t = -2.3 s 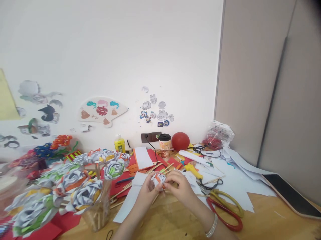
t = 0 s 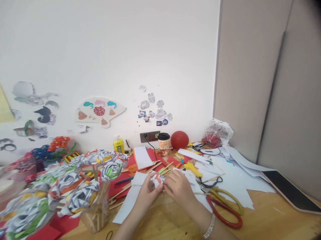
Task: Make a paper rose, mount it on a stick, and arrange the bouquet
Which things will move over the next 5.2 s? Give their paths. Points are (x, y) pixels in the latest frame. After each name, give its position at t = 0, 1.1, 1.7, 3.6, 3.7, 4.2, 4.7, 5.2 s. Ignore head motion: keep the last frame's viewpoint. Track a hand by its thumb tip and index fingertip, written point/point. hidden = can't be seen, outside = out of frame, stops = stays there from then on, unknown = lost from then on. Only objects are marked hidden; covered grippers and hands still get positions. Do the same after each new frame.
orange and white paper rose: (158, 180) (158, 180) (158, 180) (158, 185) stops
right hand: (165, 182)/(165, 188) (163, 184)/(164, 187) (162, 186)/(163, 187) (163, 185)/(163, 187) (162, 185)/(164, 188) (162, 184)/(164, 189) (164, 183)/(164, 190) (161, 187)/(161, 193)

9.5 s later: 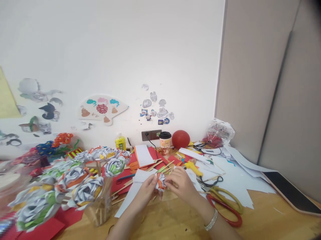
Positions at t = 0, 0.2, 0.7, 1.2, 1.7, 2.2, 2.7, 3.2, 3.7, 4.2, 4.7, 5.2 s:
left hand: (158, 176)/(161, 183) (158, 175)/(162, 183) (153, 171)/(160, 179) (152, 173)/(158, 180) (154, 175)/(161, 181) (153, 174)/(160, 179) (154, 173)/(164, 184) (155, 174)/(163, 187) (156, 174)/(164, 187) (155, 174)/(163, 189) (157, 175)/(163, 190) (158, 176)/(161, 187)
right hand: (164, 181)/(166, 186) (165, 181)/(166, 187) (165, 185)/(158, 177) (168, 185)/(159, 178) (167, 180)/(163, 181) (166, 184)/(161, 184) (166, 182)/(162, 183) (166, 184)/(164, 187) (167, 185)/(167, 192) (163, 188)/(165, 185) (165, 183)/(164, 185) (166, 180)/(165, 183)

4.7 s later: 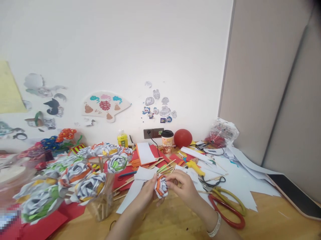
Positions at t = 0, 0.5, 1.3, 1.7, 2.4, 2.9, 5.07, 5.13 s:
orange and white paper rose: (161, 186) (163, 185) (163, 184) (163, 185) (161, 185) (161, 186) (165, 192) (165, 193)
left hand: (159, 173)/(165, 188) (160, 174)/(163, 185) (161, 175)/(163, 185) (162, 175)/(163, 188) (159, 174)/(162, 189) (160, 174)/(161, 190) (164, 181)/(166, 190) (165, 182)/(167, 193)

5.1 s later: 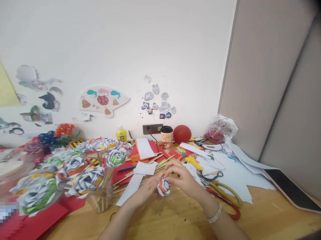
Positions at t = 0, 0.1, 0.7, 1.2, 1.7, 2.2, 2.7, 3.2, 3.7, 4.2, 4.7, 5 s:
orange and white paper rose: (164, 186) (164, 187) (164, 186) (162, 175) (160, 172) (158, 169) (159, 170) (162, 171) (162, 172) (159, 168) (162, 173) (161, 173)
left hand: (163, 176)/(165, 184) (163, 176)/(166, 187) (162, 174)/(164, 189) (157, 168)/(166, 171) (157, 171)/(162, 163) (154, 166)/(160, 164) (154, 167)/(160, 163) (157, 169)/(162, 163) (158, 169)/(162, 162) (155, 167)/(159, 160) (160, 171)/(164, 165) (158, 170)/(163, 164)
right hand: (165, 177)/(165, 179) (164, 178)/(166, 178) (164, 176)/(165, 176) (169, 172)/(169, 174) (168, 173)/(165, 173) (168, 177)/(161, 168) (169, 175)/(163, 173) (168, 170)/(167, 174) (167, 171)/(166, 173) (167, 173)/(162, 173) (167, 175)/(167, 177) (167, 174)/(164, 175)

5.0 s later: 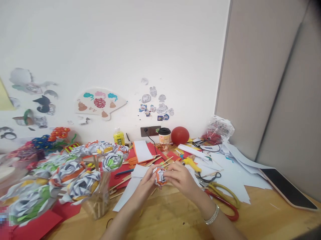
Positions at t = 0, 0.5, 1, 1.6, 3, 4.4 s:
left hand: (156, 173)/(161, 167) (158, 174)/(164, 167) (158, 174)/(162, 168) (152, 169)/(157, 162) (153, 171)/(160, 171) (154, 169)/(159, 174)
right hand: (165, 177)/(162, 178) (164, 178)/(164, 182) (165, 177)/(165, 182) (166, 176)/(159, 171) (167, 180)/(159, 173) (164, 184)/(156, 174)

